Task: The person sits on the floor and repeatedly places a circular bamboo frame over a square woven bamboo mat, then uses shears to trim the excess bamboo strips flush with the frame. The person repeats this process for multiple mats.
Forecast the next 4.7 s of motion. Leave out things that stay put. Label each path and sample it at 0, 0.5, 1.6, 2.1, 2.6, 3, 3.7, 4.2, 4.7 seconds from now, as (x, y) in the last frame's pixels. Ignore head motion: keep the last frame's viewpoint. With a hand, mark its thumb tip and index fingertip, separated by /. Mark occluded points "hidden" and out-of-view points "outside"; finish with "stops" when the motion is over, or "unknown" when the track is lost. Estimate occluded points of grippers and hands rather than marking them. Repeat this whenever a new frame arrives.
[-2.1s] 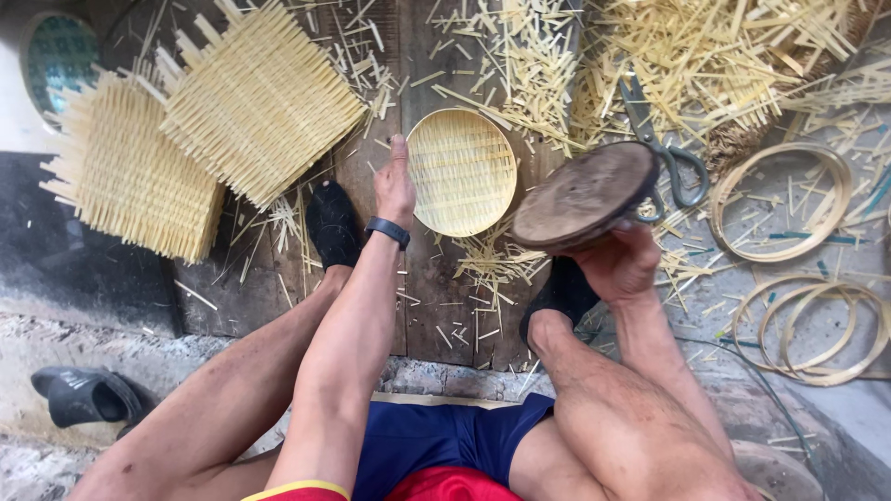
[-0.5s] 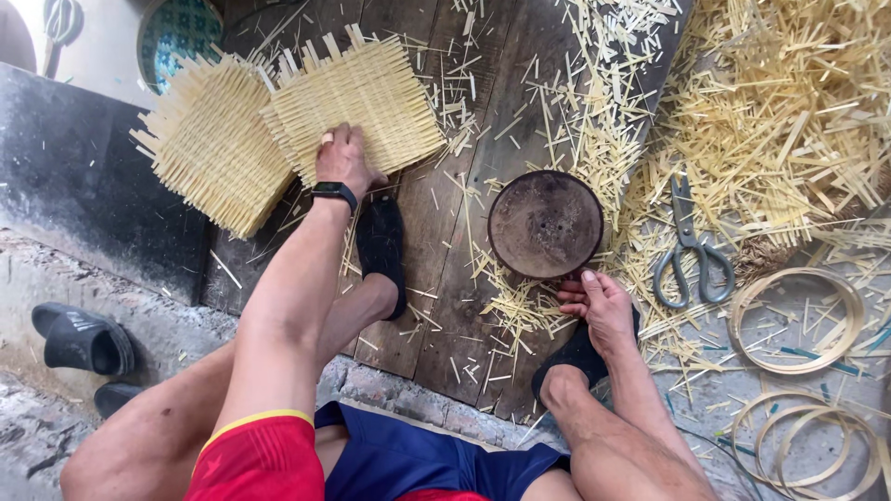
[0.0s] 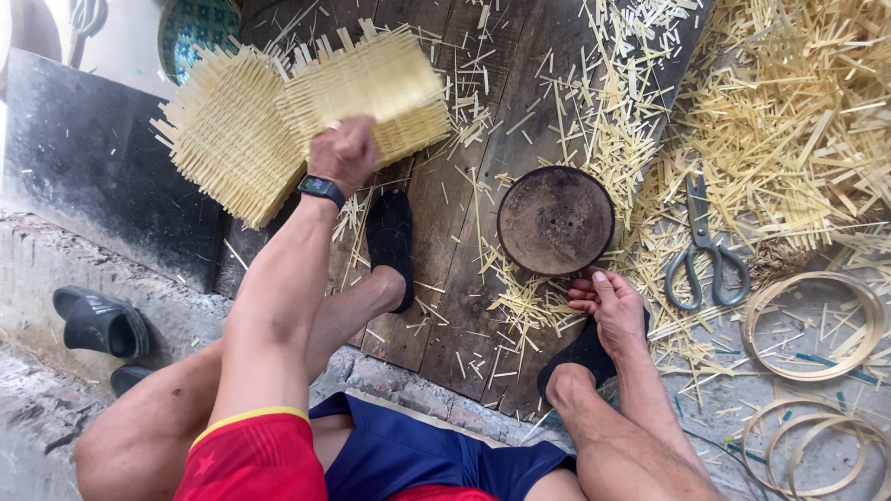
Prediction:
square woven bamboo mat: (362, 88) (564, 218) (576, 222) stops
thin bamboo hoop: (813, 326) (813, 326) (834, 308) outside (871, 334) (705, 410) (620, 388) (600, 284) (597, 260)
left hand: (362, 132)/(371, 125) (514, 282)/(538, 266) (496, 189)/(461, 162) (540, 172)/(518, 133) (740, 312)/(771, 294) (638, 260)/(637, 277) (606, 201)/(577, 263) (554, 184)/(563, 205) (549, 168)/(536, 199)
right hand: (599, 275)/(588, 272) (617, 243)/(612, 235) (758, 293)/(777, 295) (811, 327)/(824, 333) (797, 317)/(820, 340) (690, 308)/(722, 300) (603, 271)/(605, 259) (748, 231)/(698, 239) (704, 227)/(672, 258)

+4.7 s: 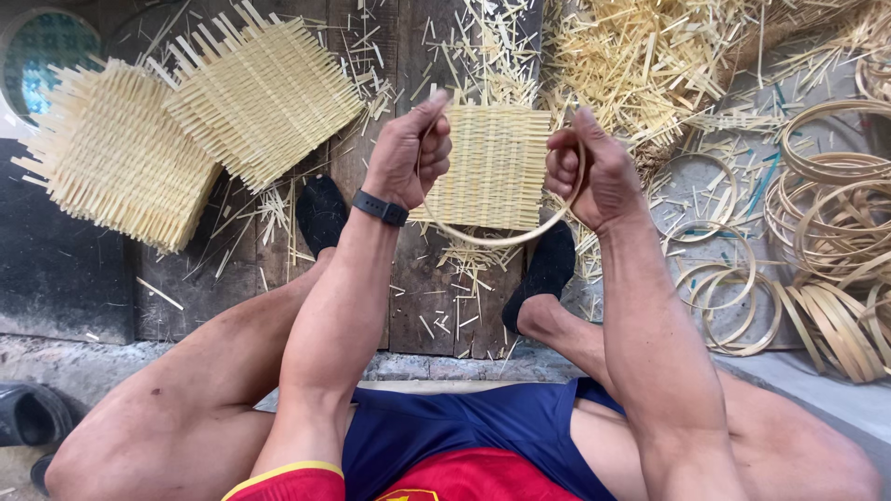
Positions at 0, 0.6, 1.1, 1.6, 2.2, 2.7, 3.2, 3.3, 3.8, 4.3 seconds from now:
thin bamboo hoop: (500, 164) (474, 135) (470, 133) (472, 166) (473, 168) (471, 170) (479, 175) (483, 170) (481, 167) (474, 165)
left hand: (437, 101)/(433, 133) (391, 90)/(401, 122) (393, 85)/(400, 116) (420, 159)/(415, 148) (418, 161)/(412, 156) (416, 168)/(411, 161) (425, 169)/(417, 161) (439, 144)/(432, 131) (471, 111)/(471, 108) (466, 103)/(469, 106)
right hand: (575, 118)/(559, 154) (570, 129)/(543, 147) (557, 136)/(536, 156) (523, 166)/(529, 161) (524, 170)/(530, 165) (523, 172)/(530, 165) (527, 169)/(535, 174) (505, 181)/(510, 202) (468, 217)/(467, 235) (466, 222)/(471, 226)

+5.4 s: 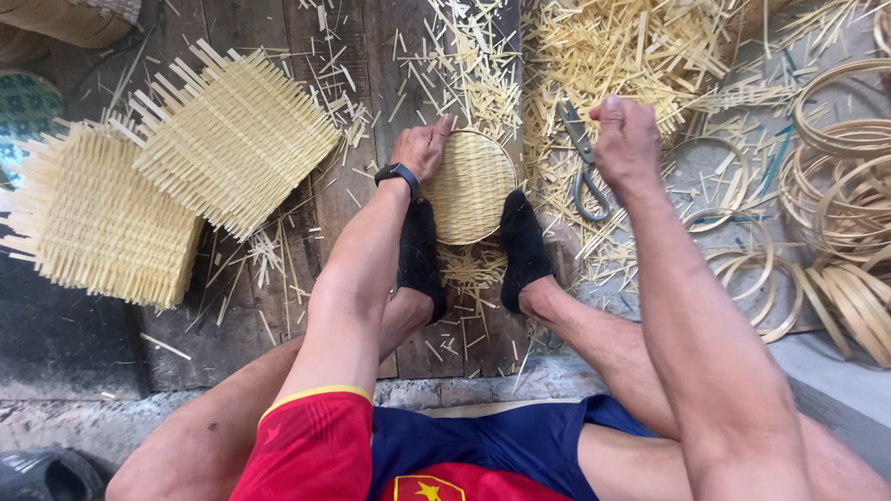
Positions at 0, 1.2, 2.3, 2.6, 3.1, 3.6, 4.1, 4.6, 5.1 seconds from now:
round dark wooden mold: hidden (451, 201) (482, 198) (481, 197) (477, 195) (479, 199) (477, 200) stops
square woven bamboo mat: (468, 185) (466, 189) (491, 189) (490, 191) (486, 183) (485, 189) (482, 190) stops
thin bamboo hoop: (465, 186) hidden (481, 198) (480, 197) (476, 195) (477, 199) (476, 199) stops
large metal shears: (588, 156) (582, 170) (556, 190) (562, 189) (557, 185) (548, 179) (544, 177) (546, 179) (538, 178)
left hand: (447, 119)/(439, 142) (451, 245)/(428, 215) (497, 231)/(477, 167) (486, 236)/(492, 169) (501, 226)/(459, 160) (502, 234)/(483, 166) (479, 246)/(501, 180) (492, 244)/(480, 171) (495, 238)/(490, 175)
right hand: (605, 104)/(591, 130) (585, 219)/(609, 193) (562, 210)/(588, 198) (572, 204)/(588, 199) (562, 214)/(586, 189) (560, 204)/(580, 186) (565, 199)/(580, 182) (554, 209)/(577, 181) (552, 200)/(576, 185)

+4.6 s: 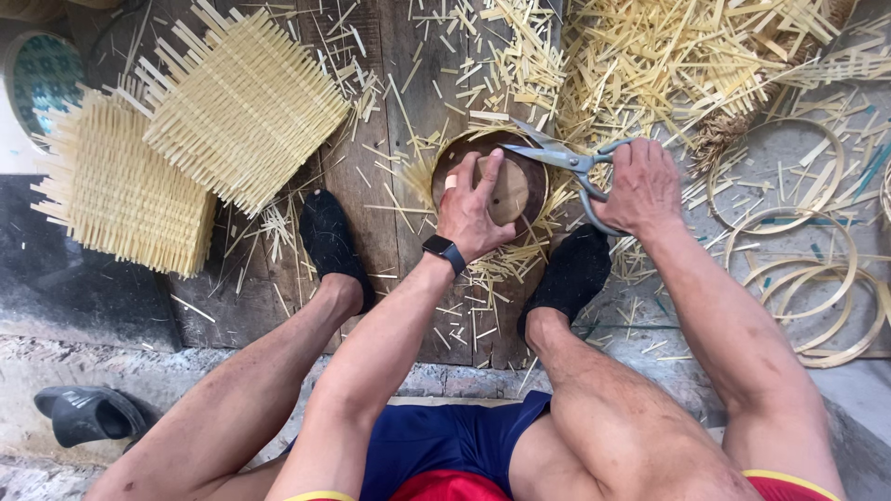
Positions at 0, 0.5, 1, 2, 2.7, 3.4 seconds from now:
round dark wooden mold: (491, 185) (488, 189) (490, 191) (487, 193) (503, 205) (500, 203)
large metal shears: (581, 164) (572, 162) (564, 159) (577, 161) (646, 136) (646, 136)
left hand: (509, 235)/(500, 153) (512, 230)/(511, 161) (486, 250)/(522, 189) (476, 244)/(522, 180) (515, 146)/(508, 140) (457, 186)/(448, 180)
right hand: (588, 196)/(621, 166) (587, 185)/(618, 170) (590, 186)/(613, 167) (596, 179)/(620, 180) (543, 190)/(548, 190) (547, 207)/(550, 206)

